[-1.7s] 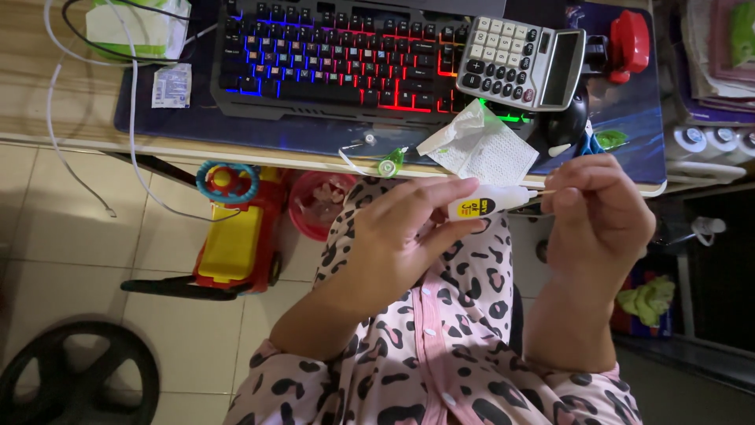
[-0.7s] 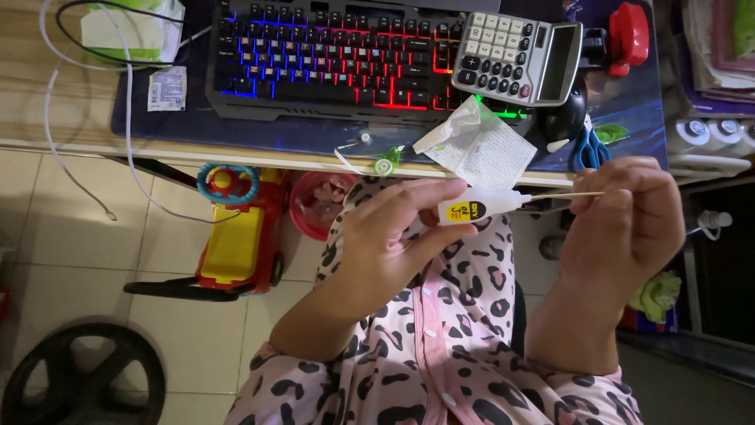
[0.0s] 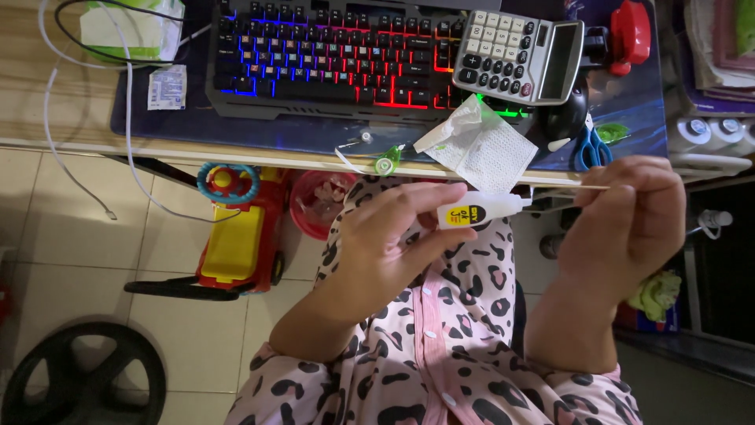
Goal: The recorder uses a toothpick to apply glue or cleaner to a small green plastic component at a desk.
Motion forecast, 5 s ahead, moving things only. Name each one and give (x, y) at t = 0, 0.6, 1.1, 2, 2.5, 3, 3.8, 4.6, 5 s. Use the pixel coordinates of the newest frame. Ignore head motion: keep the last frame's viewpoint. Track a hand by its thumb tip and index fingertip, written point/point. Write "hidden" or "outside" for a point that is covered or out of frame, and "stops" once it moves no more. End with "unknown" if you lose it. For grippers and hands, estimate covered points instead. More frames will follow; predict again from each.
small white glue bottle with yellow label: (477, 211) (481, 211) (485, 214) (484, 213) (453, 203) (315, 132) (421, 198) (435, 204) (439, 216)
wooden toothpick: (578, 187) (559, 194) (554, 211) (558, 208) (551, 202) (526, 168) hidden (523, 182) (506, 178)
left hand: (471, 235)/(457, 188) (473, 234)/(463, 187) (478, 236)/(468, 187) (480, 238)/(465, 190) (456, 231)/(432, 182) (329, 155)/(296, 134) (418, 205)/(402, 191) (424, 211)/(416, 194) (423, 215)/(422, 207)
right hand: (622, 184)/(611, 191) (585, 184)/(568, 191) (567, 178)/(551, 202) (611, 194)/(588, 208) (605, 190)/(591, 210) (555, 157)/(547, 164) (529, 155)/(521, 167) (552, 165)/(538, 167) (549, 163)/(541, 162)

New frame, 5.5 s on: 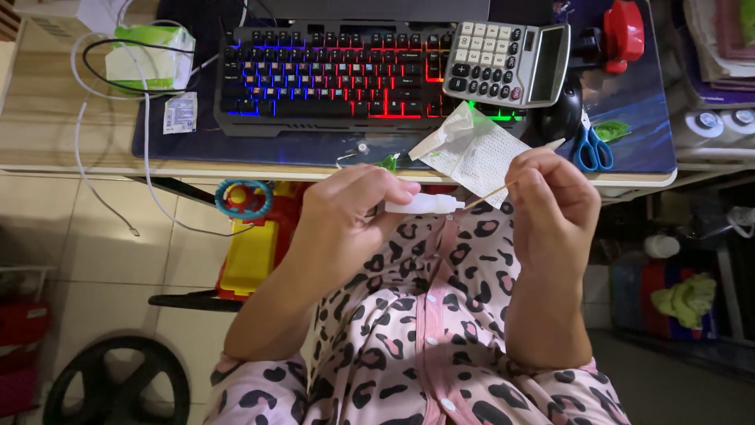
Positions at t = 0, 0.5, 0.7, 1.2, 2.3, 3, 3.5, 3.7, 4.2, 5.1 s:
small white glue bottle with yellow label: (420, 205) (424, 206) (424, 206) (423, 204) (340, 109) (287, 126) (301, 130) (306, 130) (306, 137) (306, 137)
wooden toothpick: (491, 195) (493, 195) (491, 197) (482, 211) (583, 286) (508, 181) (488, 180) (469, 184) (468, 184) (494, 173)
left hand: (406, 203)/(401, 196) (410, 205)/(406, 198) (410, 205)/(408, 199) (413, 202)/(406, 197) (343, 125)/(318, 115) (294, 130)/(280, 124) (308, 135)/(291, 132) (311, 136)/(294, 132) (299, 143)/(279, 136) (420, 158)/(421, 155)
right hand: (530, 173)/(520, 175) (533, 174)/(524, 180) (530, 174)/(520, 179) (515, 187)/(509, 198) (607, 243)/(586, 257) (532, 175)/(523, 177) (512, 174)/(504, 176) (495, 177)/(486, 179) (495, 178)/(488, 179) (523, 173)/(515, 174)

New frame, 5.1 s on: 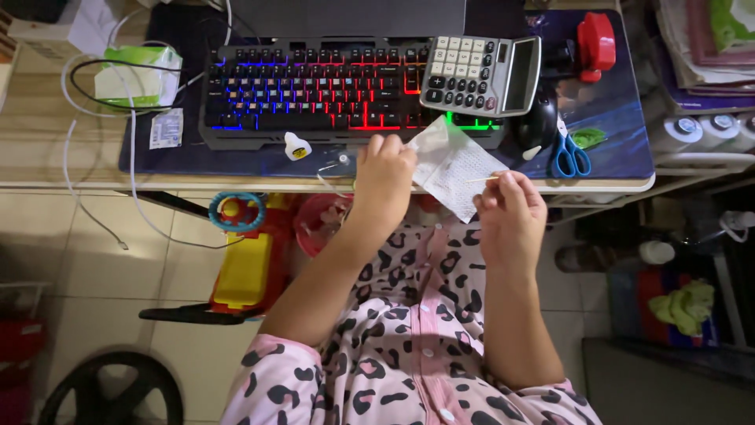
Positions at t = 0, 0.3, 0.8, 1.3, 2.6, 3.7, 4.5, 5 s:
wooden toothpick: (480, 179) (457, 152) (457, 156) (480, 185) (467, 238) stops
left hand: (408, 167)/(409, 164) (405, 164)/(405, 160) (398, 150)/(394, 147) (425, 201)/(416, 187) (438, 249)/(410, 214) (438, 254)/(392, 225) (437, 254)/(386, 227) (437, 252)/(383, 226)
right hand: (508, 178)/(501, 179) (481, 150)/(475, 151) (479, 152)/(474, 155) (507, 172)/(498, 174) (484, 224)/(470, 224) (484, 227)/(473, 230) stops

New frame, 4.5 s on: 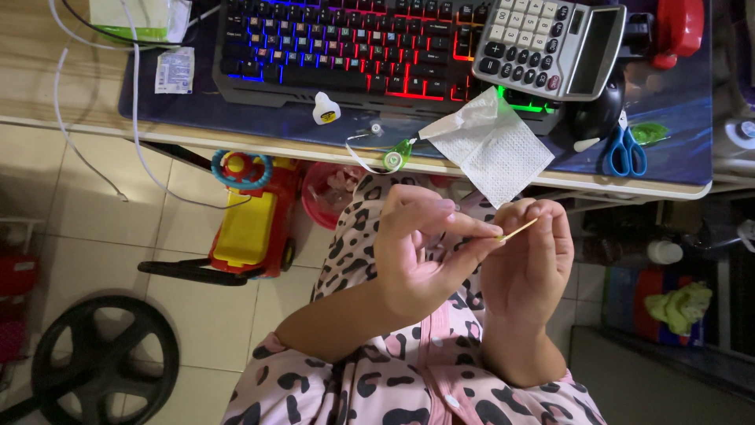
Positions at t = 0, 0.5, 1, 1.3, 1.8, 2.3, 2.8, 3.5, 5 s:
left hand: (490, 239)/(446, 204) (492, 237)/(445, 202) (496, 239)/(447, 201) (494, 238)/(442, 200) (490, 235)/(440, 202) (490, 236)/(436, 202) (490, 237)/(447, 206) (496, 238)/(464, 200) (499, 238)/(492, 225)
right hand: (546, 217)/(530, 222) (544, 219)/(528, 220) (546, 217)/(532, 218) (542, 221)/(531, 221) (540, 224)/(530, 222) (539, 225)/(529, 221) (542, 226)/(533, 224) (542, 227)/(534, 226) (550, 233)/(542, 227)

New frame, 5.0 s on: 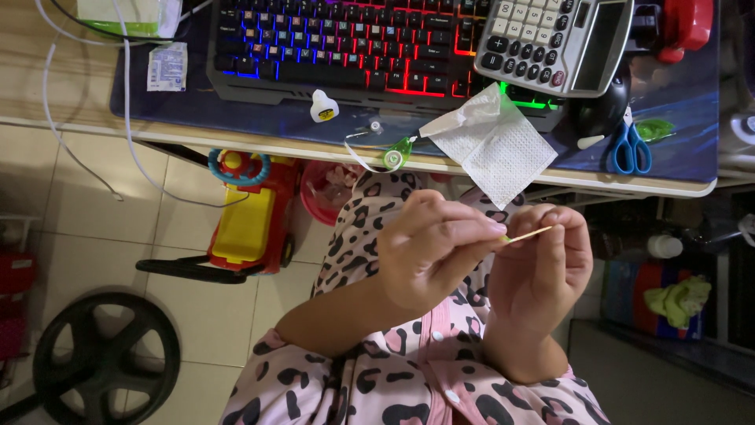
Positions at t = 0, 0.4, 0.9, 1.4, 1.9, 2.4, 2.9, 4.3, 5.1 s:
wooden toothpick: (530, 234) (530, 235) (530, 236) (531, 238) (530, 239) (531, 241) (532, 240) (534, 248) (535, 250)
right hand: (553, 233)/(545, 227) (556, 233)/(548, 229) (556, 236)/(548, 230) (559, 235)/(551, 231) (559, 238)/(553, 232) (559, 242)/(556, 235) (561, 237)/(557, 234) (569, 246)/(562, 245) (569, 247)/(562, 245)

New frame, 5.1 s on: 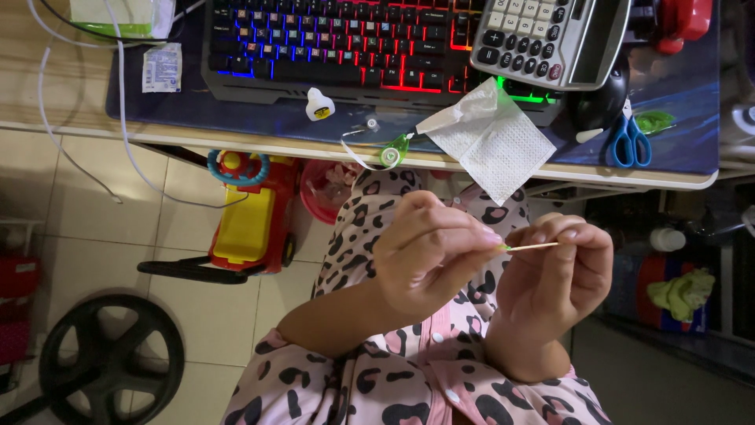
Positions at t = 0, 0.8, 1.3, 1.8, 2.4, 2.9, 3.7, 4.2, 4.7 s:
wooden toothpick: (533, 247) (538, 247) (539, 247) (538, 248) (530, 269) (542, 253) (537, 246) (530, 249) (527, 252)
right hand: (568, 242)/(561, 241) (573, 243)/(565, 242) (574, 245)/(564, 241) (571, 244)/(561, 243) (565, 241)/(535, 258) (580, 236)/(551, 256) (577, 228)/(550, 245) (570, 229)/(546, 246) (568, 232)/(545, 247)

